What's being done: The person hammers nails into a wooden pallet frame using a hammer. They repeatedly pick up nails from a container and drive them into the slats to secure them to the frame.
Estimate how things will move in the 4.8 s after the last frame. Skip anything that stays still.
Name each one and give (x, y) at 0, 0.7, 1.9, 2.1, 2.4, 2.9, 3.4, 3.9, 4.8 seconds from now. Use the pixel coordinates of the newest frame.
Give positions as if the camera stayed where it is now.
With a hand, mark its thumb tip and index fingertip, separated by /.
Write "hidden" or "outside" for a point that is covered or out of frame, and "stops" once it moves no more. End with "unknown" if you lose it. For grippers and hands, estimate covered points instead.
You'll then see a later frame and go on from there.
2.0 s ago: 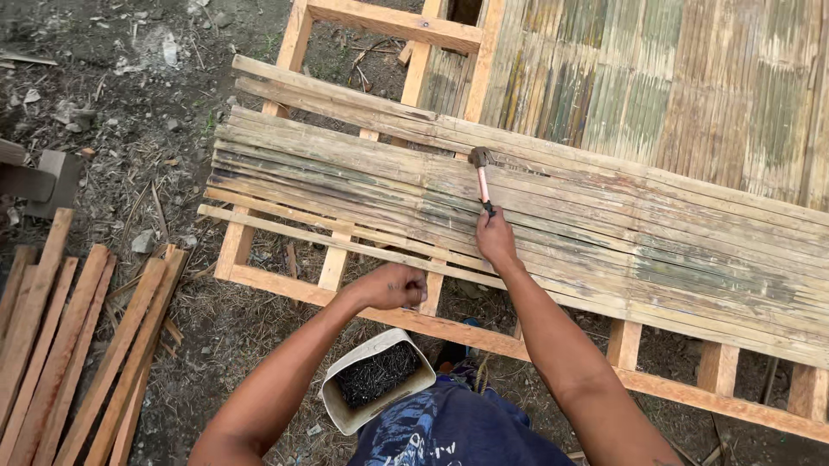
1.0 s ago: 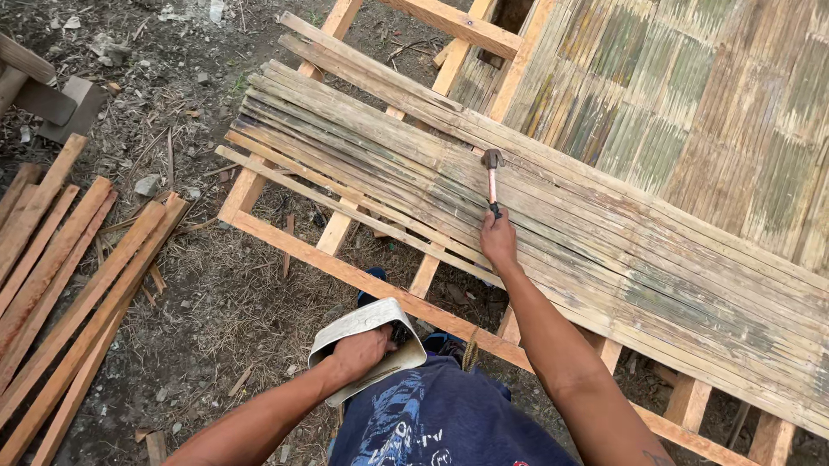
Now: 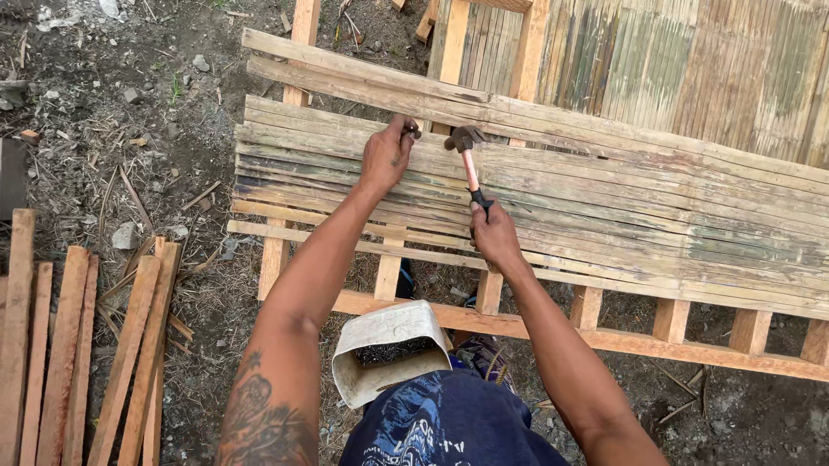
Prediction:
claw hammer with orange-white handle and black grip: (470, 170) (455, 124) (462, 118) (446, 151) (448, 147) (456, 154) (398, 121) (357, 111) (336, 122)
small dark nail: (413, 132) (410, 114) hidden hidden hidden hidden hidden hidden hidden
left hand: (409, 134)/(413, 126) (410, 116)/(407, 108) (386, 120)/(393, 103) (388, 167)/(398, 160) (415, 326)/(427, 320) (435, 328)/(437, 318) (308, 110)/(303, 102) (305, 110)/(304, 102) (317, 116)/(311, 110)
right hand: (473, 201)/(476, 205) (463, 169)/(463, 171) (458, 162)/(460, 163) (451, 180)/(455, 178) (456, 179)/(463, 179) (463, 189)/(470, 190) (417, 159)/(418, 166) (379, 144)/(390, 150) (355, 154)/(364, 152)

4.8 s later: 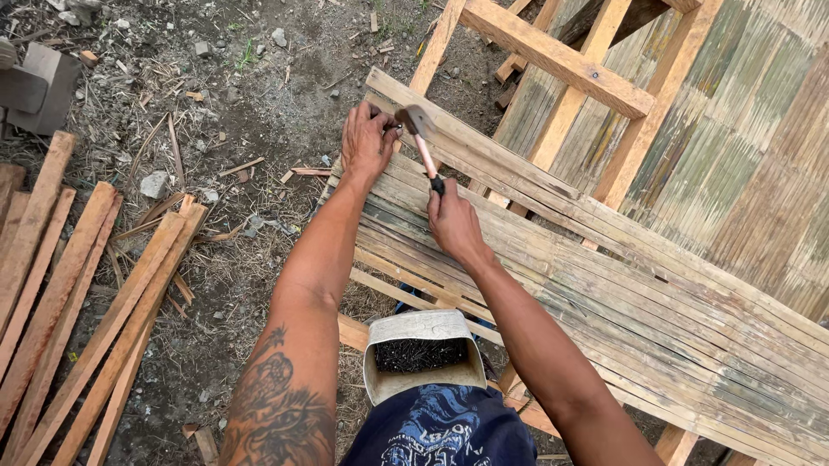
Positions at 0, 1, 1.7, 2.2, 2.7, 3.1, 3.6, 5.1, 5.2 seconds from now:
claw hammer with orange-white handle and black grip: (424, 153) (425, 156) (513, 209) (582, 264) (640, 311) (694, 313) (697, 294) (687, 289) (687, 297)
small dark nail: hidden hidden hidden hidden (630, 258) (682, 255) (677, 254) hidden hidden
left hand: (397, 136)/(393, 127) (376, 147)/(375, 114) (431, 336)/(439, 326) (502, 374)/(504, 363) (621, 259)/(635, 258) (680, 259)/(682, 253) (673, 257)/(677, 252) (614, 255)/(628, 239) (602, 287)/(608, 276)
right hand: (432, 188)/(439, 188) (432, 191)/(443, 192) (509, 248)/(511, 252) (573, 302)/(570, 305) (624, 338)/(619, 339) (672, 334)/(660, 336) (671, 316)/(669, 319) (674, 315)/(669, 318) (658, 314)/(651, 320)

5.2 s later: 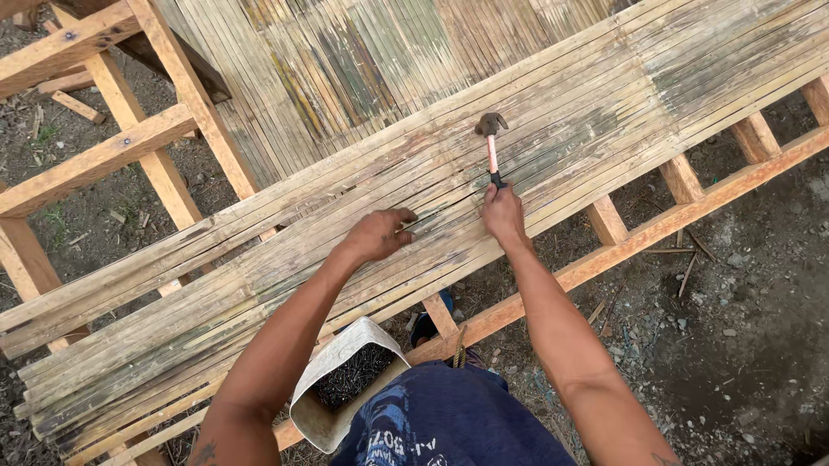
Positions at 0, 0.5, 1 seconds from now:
claw hammer with orange-white handle and black grip: (492, 151) (532, 146) (535, 137)
left hand: (411, 236)/(413, 219) (374, 366)/(380, 353) (383, 376)/(383, 362)
right hand: (489, 187)/(495, 193) (508, 175)/(512, 172) (511, 178)/(514, 166)

